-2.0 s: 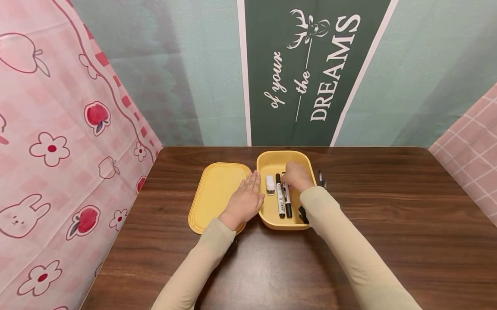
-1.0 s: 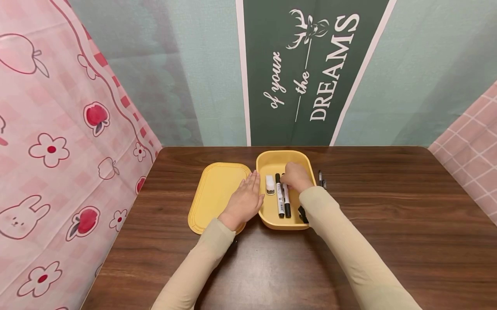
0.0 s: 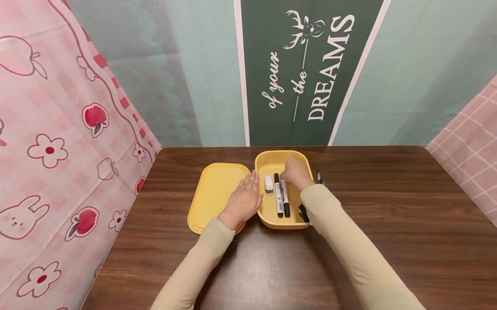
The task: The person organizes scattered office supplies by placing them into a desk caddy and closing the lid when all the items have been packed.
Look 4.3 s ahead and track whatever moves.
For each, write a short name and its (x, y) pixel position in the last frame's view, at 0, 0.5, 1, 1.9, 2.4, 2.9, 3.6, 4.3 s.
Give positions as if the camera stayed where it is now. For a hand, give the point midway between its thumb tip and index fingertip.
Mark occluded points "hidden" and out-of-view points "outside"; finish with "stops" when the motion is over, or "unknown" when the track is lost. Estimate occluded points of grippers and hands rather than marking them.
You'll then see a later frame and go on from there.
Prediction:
right hand: (292, 177) (297, 170) (313, 164) (337, 174) (336, 180) (334, 183) (334, 183) (338, 180)

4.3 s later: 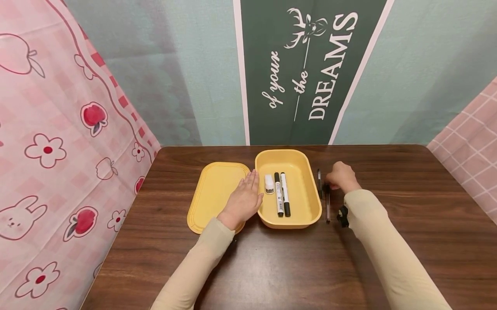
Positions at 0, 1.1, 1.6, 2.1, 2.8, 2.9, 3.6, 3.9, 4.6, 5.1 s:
clear pen with black cap: (328, 201) (327, 187) (317, 184) (298, 188) (293, 197) stops
right hand: (339, 181) (338, 166) (325, 160) (305, 163) (299, 172) (298, 172) (297, 174) (298, 175) (296, 175) (298, 171)

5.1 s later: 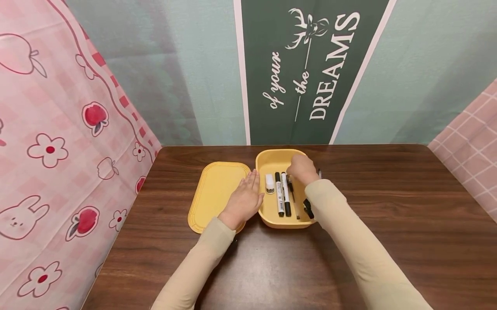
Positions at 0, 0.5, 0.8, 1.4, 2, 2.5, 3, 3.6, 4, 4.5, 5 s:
clear pen with black grip: (320, 174) (320, 174) (320, 174) (320, 174) (320, 174) (326, 184) (324, 186) (324, 184) (324, 184) (333, 186) (325, 183)
right hand: (299, 171) (313, 161) (321, 161) (334, 170) (337, 175) (330, 179) (329, 180) (330, 177) (331, 174) (336, 168) (327, 166)

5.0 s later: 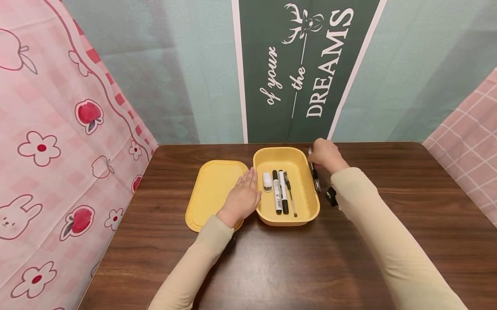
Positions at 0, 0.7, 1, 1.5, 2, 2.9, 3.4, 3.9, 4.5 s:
clear pen with black grip: (315, 171) (298, 173) (293, 179) (294, 188) (292, 192) stops
right hand: (321, 160) (305, 164) (300, 168) (295, 172) (293, 173) (284, 169) (248, 205) (242, 216) (241, 216)

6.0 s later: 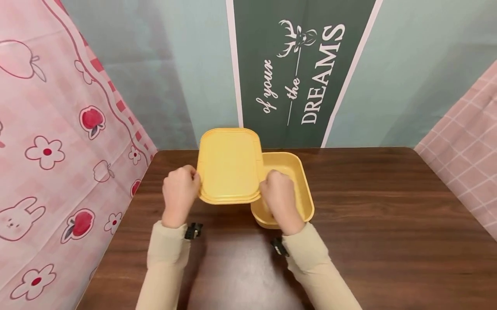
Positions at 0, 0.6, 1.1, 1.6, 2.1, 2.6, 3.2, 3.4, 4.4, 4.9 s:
yellow plastic lid: (230, 165) (283, 166) (282, 169) (283, 166) (290, 167) (290, 170) (294, 171) (292, 171) (282, 167) (284, 166)
left hand: (197, 176) (249, 178) (250, 179) (250, 178) (259, 181) (264, 189) (272, 192) (273, 194) (297, 141) (295, 146)
right hand: (275, 188) (325, 181) (322, 185) (324, 184) (329, 181) (321, 182) (321, 184) (318, 178) (301, 174) (296, 176)

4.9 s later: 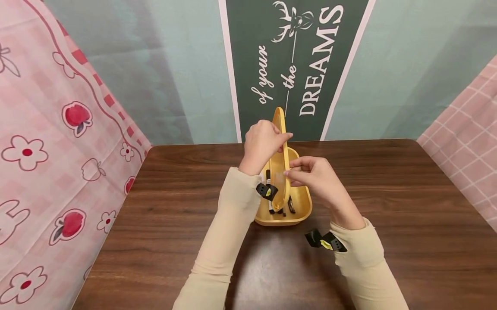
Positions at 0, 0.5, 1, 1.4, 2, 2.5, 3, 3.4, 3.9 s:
yellow plastic lid: (280, 161) (276, 156) (274, 143) (280, 143) (277, 149) (277, 162) (277, 173) (277, 180) (277, 181)
left hand: (291, 140) (281, 139) (278, 131) (277, 129) (260, 135) (252, 151) (250, 167) (252, 173) (252, 178)
right hand: (292, 172) (287, 171) (306, 168) (301, 173) (312, 174) (316, 180) (316, 189) (318, 195) (317, 196)

